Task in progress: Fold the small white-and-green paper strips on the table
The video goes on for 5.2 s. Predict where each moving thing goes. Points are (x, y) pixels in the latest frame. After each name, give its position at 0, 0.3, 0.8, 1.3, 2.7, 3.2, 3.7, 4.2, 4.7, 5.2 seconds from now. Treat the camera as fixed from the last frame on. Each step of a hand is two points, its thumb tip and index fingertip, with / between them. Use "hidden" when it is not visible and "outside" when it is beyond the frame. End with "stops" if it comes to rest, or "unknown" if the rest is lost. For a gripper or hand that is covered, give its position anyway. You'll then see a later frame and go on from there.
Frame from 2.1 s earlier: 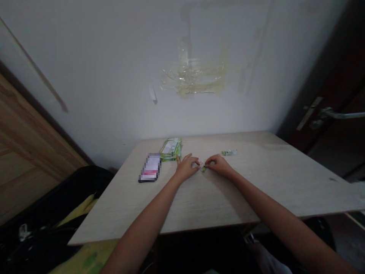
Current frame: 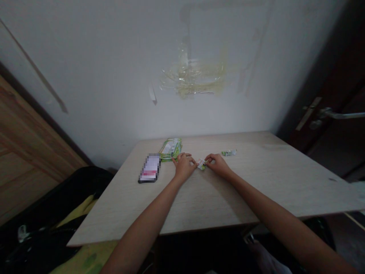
right hand: (207, 163)/(205, 161) (206, 164)/(205, 164) (205, 165)/(205, 165) (205, 165)/(205, 164) (205, 165)/(203, 162) (206, 165)/(207, 163) (207, 165)/(210, 167) (207, 165)/(208, 165) (207, 164)/(210, 165) (204, 166)/(205, 167)

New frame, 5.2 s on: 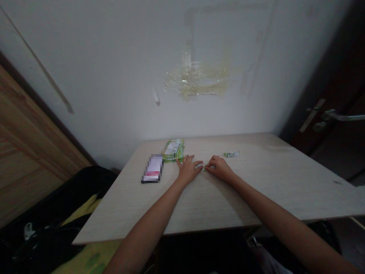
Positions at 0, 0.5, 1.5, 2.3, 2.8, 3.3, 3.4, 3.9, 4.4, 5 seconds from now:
left hand: (203, 166)/(203, 162) (201, 167)/(200, 164) (199, 170)/(199, 168) (201, 175)/(200, 172) (201, 174)/(201, 169) (199, 170)/(200, 167) (198, 170)/(200, 167) (201, 167)/(202, 162) (201, 168)/(202, 164) (199, 169)/(200, 164)

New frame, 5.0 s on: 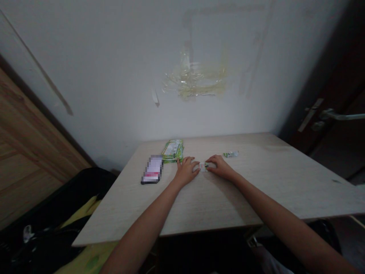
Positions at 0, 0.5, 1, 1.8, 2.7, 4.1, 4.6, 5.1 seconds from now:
small white-and-green paper strip: (203, 166) (205, 164) (210, 162) (202, 166) stops
right hand: (209, 169)/(206, 163) (210, 166)/(207, 159) (214, 162)/(211, 162) (207, 167)/(205, 169) (209, 166)/(207, 165) (206, 171)/(205, 166) stops

